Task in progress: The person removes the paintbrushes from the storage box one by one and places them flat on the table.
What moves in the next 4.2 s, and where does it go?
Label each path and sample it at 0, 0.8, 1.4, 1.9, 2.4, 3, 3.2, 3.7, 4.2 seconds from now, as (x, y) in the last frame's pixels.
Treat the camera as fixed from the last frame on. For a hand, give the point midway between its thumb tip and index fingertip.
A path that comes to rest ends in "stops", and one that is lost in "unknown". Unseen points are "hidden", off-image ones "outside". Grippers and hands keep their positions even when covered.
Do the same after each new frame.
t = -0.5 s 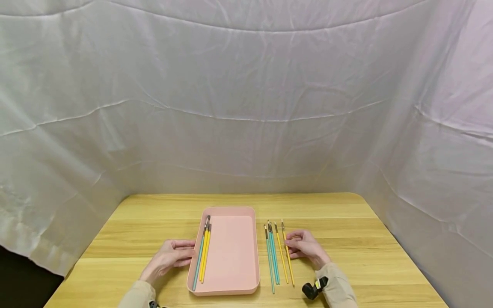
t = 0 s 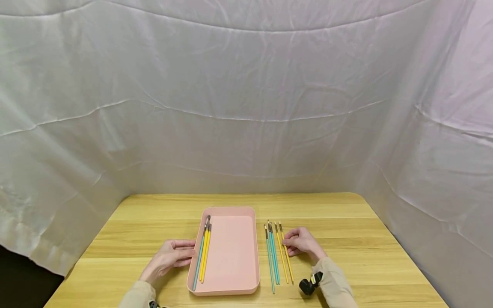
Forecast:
right hand: (284, 242) (283, 244) (283, 242) (279, 237) (272, 233) (261, 232) (256, 231) (245, 231) unknown

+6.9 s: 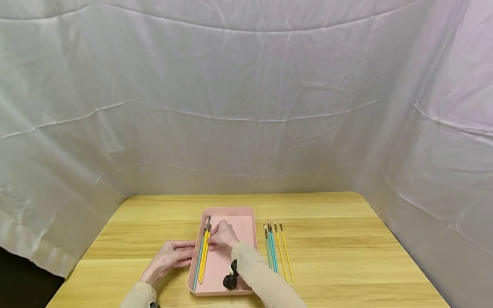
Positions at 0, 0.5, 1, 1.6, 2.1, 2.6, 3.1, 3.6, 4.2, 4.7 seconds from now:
yellow paintbrush with pale bristles: (206, 252) (207, 252) (209, 253) (210, 252) (212, 251) (219, 250) (229, 249) (240, 248) (260, 249) (274, 248)
right hand: (210, 240) (208, 241) (208, 242) (211, 241) (212, 239) (218, 237) (227, 236) (239, 235) (258, 238) (273, 237)

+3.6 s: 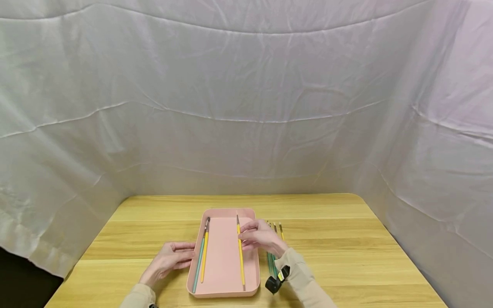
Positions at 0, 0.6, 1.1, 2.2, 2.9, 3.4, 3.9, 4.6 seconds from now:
yellow paintbrush with pale bristles: (240, 249) (260, 250) (274, 249) (291, 250) stops
right hand: (239, 236) (258, 239) (273, 239) (289, 238) stops

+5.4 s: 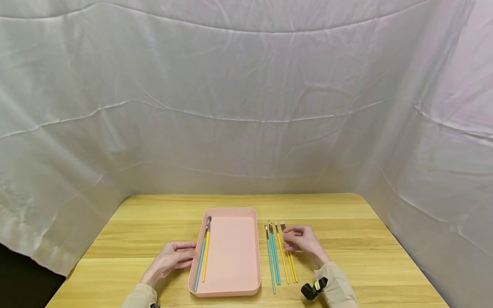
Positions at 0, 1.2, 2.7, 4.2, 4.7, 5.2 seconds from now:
right hand: (285, 234) (256, 235) (217, 235) (213, 246) stops

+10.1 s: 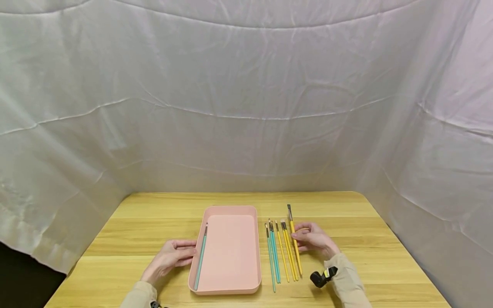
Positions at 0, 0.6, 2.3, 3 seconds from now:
yellow paintbrush with dark bristles: (295, 240) (295, 242) (294, 246) (298, 250)

